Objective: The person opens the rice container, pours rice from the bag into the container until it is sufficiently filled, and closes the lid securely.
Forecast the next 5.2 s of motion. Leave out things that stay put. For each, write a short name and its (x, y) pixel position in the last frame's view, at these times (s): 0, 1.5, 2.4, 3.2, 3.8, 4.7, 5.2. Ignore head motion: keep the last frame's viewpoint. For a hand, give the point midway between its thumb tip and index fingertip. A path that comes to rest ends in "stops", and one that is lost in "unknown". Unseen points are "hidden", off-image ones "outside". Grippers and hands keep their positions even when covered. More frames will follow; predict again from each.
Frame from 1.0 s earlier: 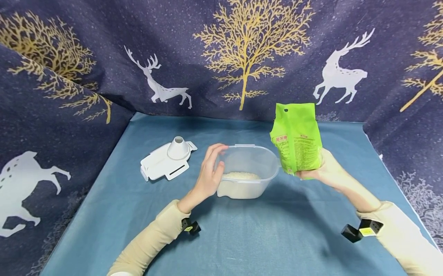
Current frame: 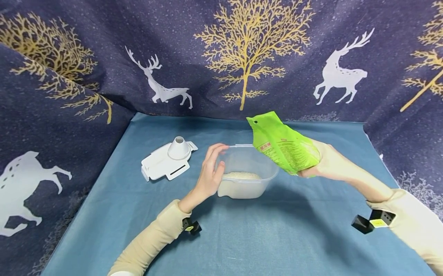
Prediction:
green rice bag: (282, 144) (271, 147) (270, 148) (270, 148) (269, 149) (267, 150) (265, 152)
left hand: (225, 154) (228, 160) (226, 160) (218, 161) stops

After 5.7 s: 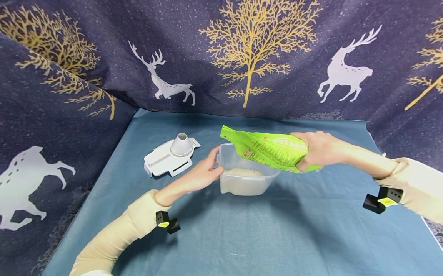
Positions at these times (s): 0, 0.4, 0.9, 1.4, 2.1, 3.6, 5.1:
right hand: (295, 159) (294, 159) (293, 159) (292, 159) (291, 158) (290, 158) (285, 157)

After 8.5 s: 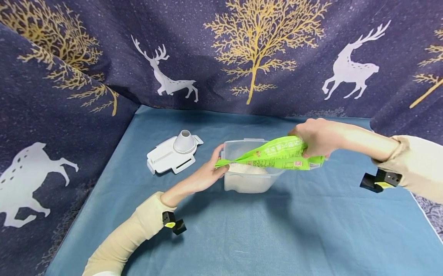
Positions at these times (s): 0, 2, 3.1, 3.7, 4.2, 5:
green rice bag: (277, 154) hidden (283, 146) (283, 145) (289, 148) (282, 148)

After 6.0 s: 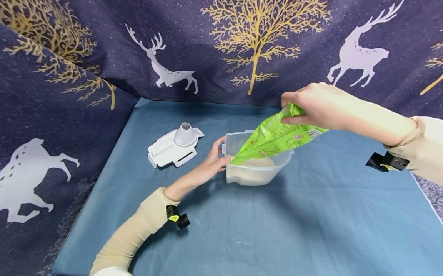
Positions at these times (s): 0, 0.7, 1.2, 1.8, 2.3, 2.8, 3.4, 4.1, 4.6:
green rice bag: (278, 136) (283, 129) (285, 134) (285, 140) (284, 140) (281, 137) (293, 129) stops
right hand: (283, 117) (292, 112) (293, 111) (300, 132) (317, 127) (311, 135) (328, 129) (333, 125) (322, 137)

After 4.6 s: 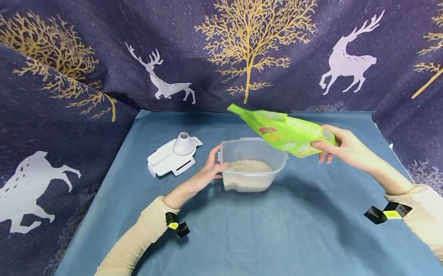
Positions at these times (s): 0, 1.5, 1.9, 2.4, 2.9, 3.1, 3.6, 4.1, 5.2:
green rice bag: (285, 133) (309, 133) (309, 145) (308, 147) (309, 149) (310, 149) (309, 148) (313, 147) (313, 147)
left hand: (223, 155) (224, 155) (224, 156) (223, 155) (224, 155) (224, 155) (223, 155) (221, 155) (180, 141)
right hand: (313, 141) (317, 153) (322, 157) (320, 159) (325, 164) (327, 165) (321, 159) (296, 155) (281, 148)

